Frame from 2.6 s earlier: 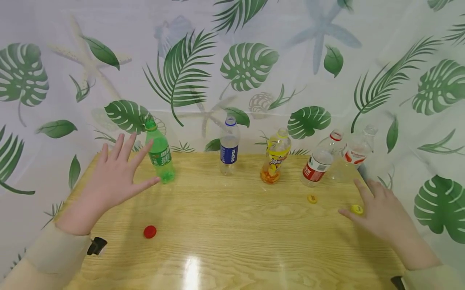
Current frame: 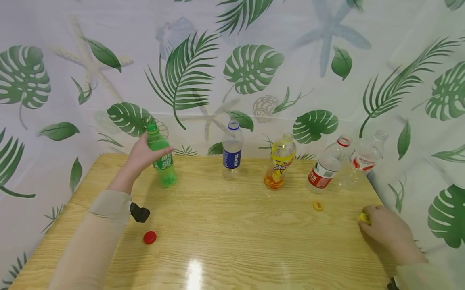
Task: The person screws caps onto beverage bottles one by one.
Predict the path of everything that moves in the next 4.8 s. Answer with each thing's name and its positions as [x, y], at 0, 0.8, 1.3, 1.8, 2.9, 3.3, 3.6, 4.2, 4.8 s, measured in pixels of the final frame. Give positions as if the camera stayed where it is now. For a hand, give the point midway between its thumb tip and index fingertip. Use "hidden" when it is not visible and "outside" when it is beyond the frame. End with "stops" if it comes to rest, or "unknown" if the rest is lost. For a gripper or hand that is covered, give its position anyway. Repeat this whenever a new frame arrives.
green Sprite bottle: [162, 157] [161, 156] [161, 156] [162, 157] [157, 142] [169, 141] [177, 142] [199, 156] [220, 175]
left hand: [174, 139] [176, 140] [176, 141] [177, 143] [175, 127] [185, 125] [193, 127] [219, 144] [241, 163]

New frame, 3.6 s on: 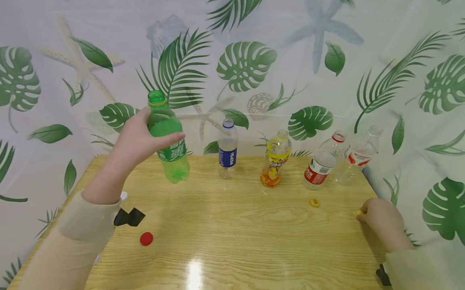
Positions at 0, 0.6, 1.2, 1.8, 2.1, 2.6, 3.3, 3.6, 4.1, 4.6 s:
green Sprite bottle: [170, 142] [193, 155] [215, 173] [228, 194] [234, 201] [237, 207] [235, 211] stops
left hand: [187, 126] [213, 143] [235, 161] [249, 181] [253, 188] [255, 194] [251, 200] [250, 202] stops

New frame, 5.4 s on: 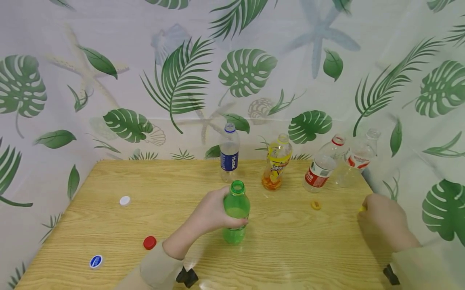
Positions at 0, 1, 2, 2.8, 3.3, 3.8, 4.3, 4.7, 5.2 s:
yellow Sprite bottle cap: [363, 209] [366, 187] [330, 156] [273, 153] [247, 170] [235, 184] stops
right hand: [360, 207] [364, 191] [330, 160] [283, 154] [261, 167] [248, 178] [247, 180] [245, 183] [246, 186]

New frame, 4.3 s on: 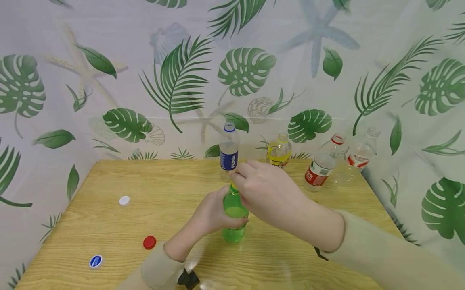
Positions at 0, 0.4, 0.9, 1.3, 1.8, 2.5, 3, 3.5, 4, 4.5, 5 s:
right hand: [246, 179] [245, 182] [245, 185] [245, 185] [244, 183] [247, 185] [239, 183] [241, 184] [238, 183] stops

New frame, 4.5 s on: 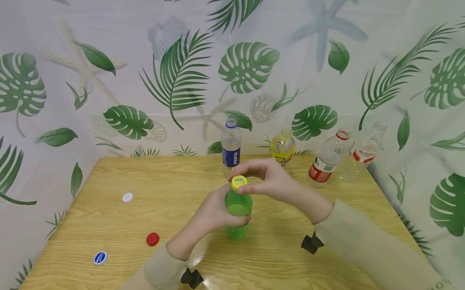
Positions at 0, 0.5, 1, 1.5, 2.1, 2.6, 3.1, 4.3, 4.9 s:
green Sprite bottle: [238, 210] [238, 210] [238, 210] [237, 210] [237, 211] [237, 211] [238, 211] [234, 207] [222, 199]
yellow Sprite bottle cap: [238, 182] [238, 181] [238, 182] [237, 182] [238, 184] [238, 185] [239, 182] [236, 173] [219, 151]
left hand: [251, 202] [251, 201] [251, 202] [251, 201] [251, 204] [252, 201] [253, 199] [247, 196] [234, 183]
right hand: [240, 181] [240, 180] [238, 180] [240, 176] [241, 180] [241, 182] [241, 182] [244, 192] [231, 178]

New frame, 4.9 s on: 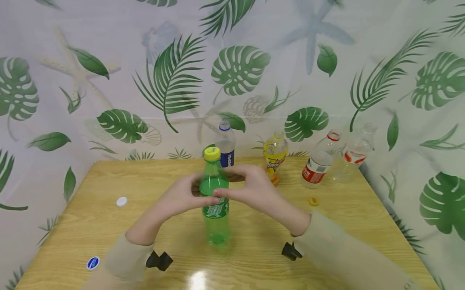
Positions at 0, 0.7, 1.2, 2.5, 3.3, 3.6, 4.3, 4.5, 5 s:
green Sprite bottle: [215, 201] [189, 192] [171, 189] [161, 190] stops
yellow Sprite bottle cap: [212, 153] [180, 148] [161, 152] [150, 161] [145, 159] stops
left hand: [227, 185] [202, 180] [186, 180] [175, 183] stops
right hand: [224, 180] [198, 173] [182, 173] [171, 175] stops

